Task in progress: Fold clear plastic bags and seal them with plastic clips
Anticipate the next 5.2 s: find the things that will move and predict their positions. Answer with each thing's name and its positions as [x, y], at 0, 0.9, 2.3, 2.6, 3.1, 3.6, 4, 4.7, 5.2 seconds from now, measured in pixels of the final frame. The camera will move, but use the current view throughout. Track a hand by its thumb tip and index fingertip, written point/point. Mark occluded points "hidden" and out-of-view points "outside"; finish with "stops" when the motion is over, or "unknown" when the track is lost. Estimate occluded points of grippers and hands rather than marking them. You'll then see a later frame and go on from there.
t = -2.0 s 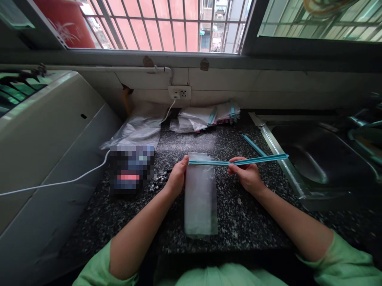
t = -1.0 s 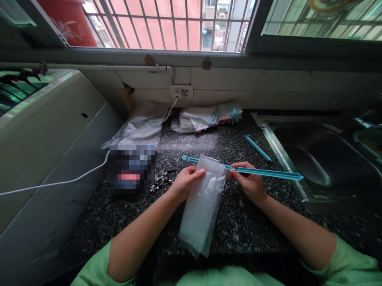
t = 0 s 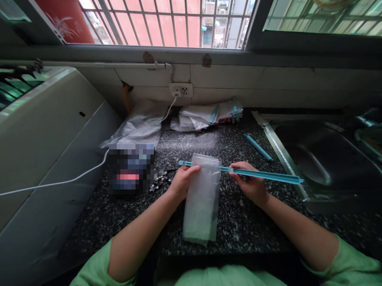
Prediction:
folded clear plastic bag: [202, 199] [204, 200] [208, 203] [208, 202] [209, 216] [211, 215] [218, 193] [206, 205] [210, 193]
teal sealing clip: [234, 171] [214, 169] [206, 168] [207, 167] [214, 174] [215, 175] [224, 161] [215, 172] [209, 165]
left hand: [202, 167]/[200, 170] [204, 169]/[203, 173] [207, 173]/[205, 173] [203, 167]/[201, 173] [209, 172]/[205, 177] [209, 171]/[205, 178] [218, 186]/[213, 194] [213, 176]/[210, 178] [207, 170]/[206, 169]
right hand: [231, 173]/[231, 167] [233, 177]/[233, 173] [228, 174]/[225, 172] [228, 172]/[226, 172] [223, 178]/[223, 178] [223, 179]/[225, 182] [232, 167]/[232, 169] [222, 177]/[222, 172] [218, 182]/[221, 186]

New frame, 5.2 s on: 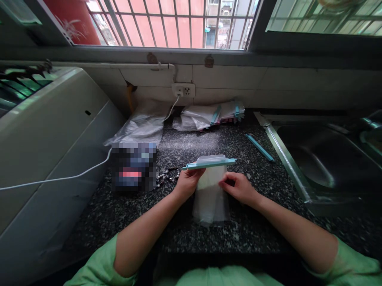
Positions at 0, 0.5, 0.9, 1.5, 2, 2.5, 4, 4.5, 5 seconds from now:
folded clear plastic bag: [211, 191] [203, 199] [207, 178] [206, 122] [206, 110] [201, 111] hidden [206, 112] [206, 112]
teal sealing clip: [209, 164] [208, 165] [218, 148] [225, 114] [225, 109] [220, 111] hidden [224, 113] [224, 113]
clear plastic bag: [141, 125] [141, 125] [141, 125] [141, 125] [141, 125] [141, 125] [196, 124] [223, 174] [222, 171]
left hand: [208, 168]/[207, 168] [209, 169]/[208, 170] [210, 177]/[207, 175] [198, 133]/[196, 135] [201, 129]/[194, 123] [199, 133]/[195, 126] [175, 136]/[180, 138] [201, 156]/[196, 147] [198, 157]/[194, 150]
right hand: [219, 181]/[222, 185] [228, 172]/[224, 166] [232, 160]/[230, 157] [228, 129]/[229, 130] [223, 118]/[226, 122] [222, 118]/[224, 118] [218, 104]/[220, 109] [243, 164]/[252, 170] [246, 158]/[247, 161]

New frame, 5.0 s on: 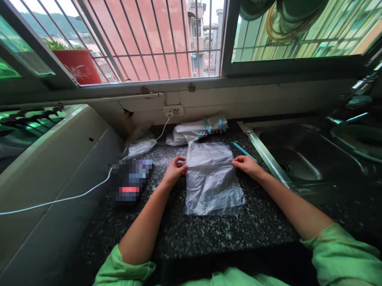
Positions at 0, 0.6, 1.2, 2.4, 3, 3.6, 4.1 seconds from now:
clear plastic bag: [212, 177] [216, 170] [209, 167] [208, 167] [208, 169] [210, 163] [209, 166]
left hand: [189, 166]/[185, 161] [187, 160]/[188, 154] [201, 192]/[204, 194] [205, 183]/[206, 184] [208, 188]/[209, 190] [201, 186]/[199, 164] [196, 173]/[196, 179]
right hand: [231, 162]/[233, 165] [244, 151]/[244, 152] [241, 156]/[240, 157] [227, 170]/[223, 169] [226, 173]/[220, 171] [230, 165]/[227, 167] [225, 172]/[227, 173]

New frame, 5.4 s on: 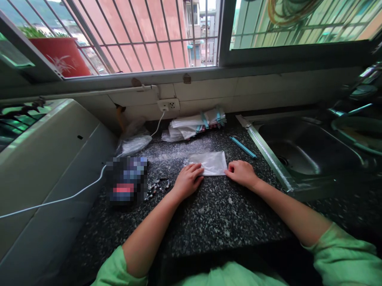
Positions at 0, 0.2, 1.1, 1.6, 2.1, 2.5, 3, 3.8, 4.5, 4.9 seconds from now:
clear plastic bag: [208, 164] [208, 164] [206, 164] [205, 162] [211, 168] [206, 188] [206, 193] [207, 185] [211, 196] [210, 195]
left hand: [201, 177]/[204, 170] [202, 176]/[204, 171] [200, 175]/[203, 169] [195, 171]/[200, 169] [209, 185]/[210, 185] [199, 171]/[195, 161] [203, 173]/[202, 175] [206, 177]/[203, 179] [210, 182]/[211, 181] [209, 181]/[209, 184]
right hand: [226, 170]/[230, 174] [224, 170]/[227, 170] [223, 172]/[226, 175] [225, 169]/[227, 172] [226, 160]/[231, 169] [221, 173]/[224, 176] [217, 179]/[218, 179] [219, 182]/[221, 186] [217, 183]/[222, 188] [218, 179]/[221, 182]

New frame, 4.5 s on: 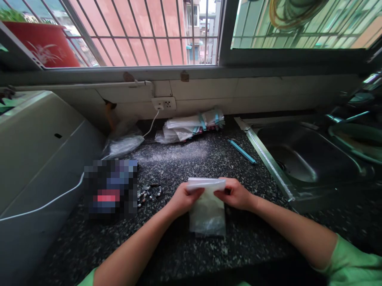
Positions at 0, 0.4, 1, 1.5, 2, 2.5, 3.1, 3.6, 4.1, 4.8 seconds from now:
clear plastic bag: [207, 206] [206, 204] [205, 218] [204, 210] [203, 209] [199, 204] [199, 206] [202, 204] [197, 208] [199, 208]
teal sealing clip: [242, 152] [242, 152] [242, 152] [242, 152] [242, 151] [233, 151] [207, 176] [203, 179] stops
left hand: [207, 191]/[208, 189] [206, 189]/[205, 192] [203, 184]/[203, 192] [205, 186]/[204, 188] [202, 184]/[201, 188] [197, 180]/[195, 183] [199, 180]/[194, 185] [202, 190]/[201, 186] [200, 186]/[199, 187] [200, 185]/[199, 186]
right hand: [214, 192]/[219, 196] [216, 187]/[219, 190] [217, 183]/[219, 189] [219, 180]/[219, 185] [245, 157]/[250, 157] [242, 158]/[243, 159] [223, 181]/[222, 181] [220, 185]/[218, 185] [219, 187]/[217, 187] [221, 184]/[217, 182]

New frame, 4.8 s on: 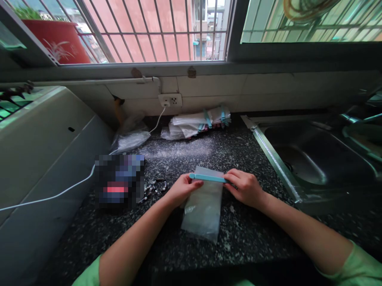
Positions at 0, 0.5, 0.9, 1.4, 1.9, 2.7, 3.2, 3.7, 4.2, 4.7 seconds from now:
clear plastic bag: [204, 204] [202, 204] [202, 205] [204, 205] [203, 204] [202, 201] [200, 200] [200, 199] [197, 198] [193, 200]
teal sealing clip: [208, 178] [209, 178] [209, 179] [208, 178] [208, 177] [210, 176] [214, 175] [220, 172] [234, 170] [235, 168]
left hand: [205, 182]/[203, 183] [196, 170]/[204, 178] [198, 171]/[201, 183] [196, 170]/[201, 181] [195, 170]/[200, 180] [193, 168]/[193, 180] [191, 165]/[192, 177] [188, 166]/[189, 176] [184, 164]/[187, 170] [183, 166]/[181, 166]
right hand: [225, 182]/[222, 179] [225, 184]/[223, 182] [225, 183]/[222, 183] [226, 180]/[222, 179] [226, 180]/[222, 177] [228, 178]/[223, 174] [231, 177]/[225, 172] [234, 174]/[230, 169] [236, 172]/[234, 167] [239, 171]/[237, 167]

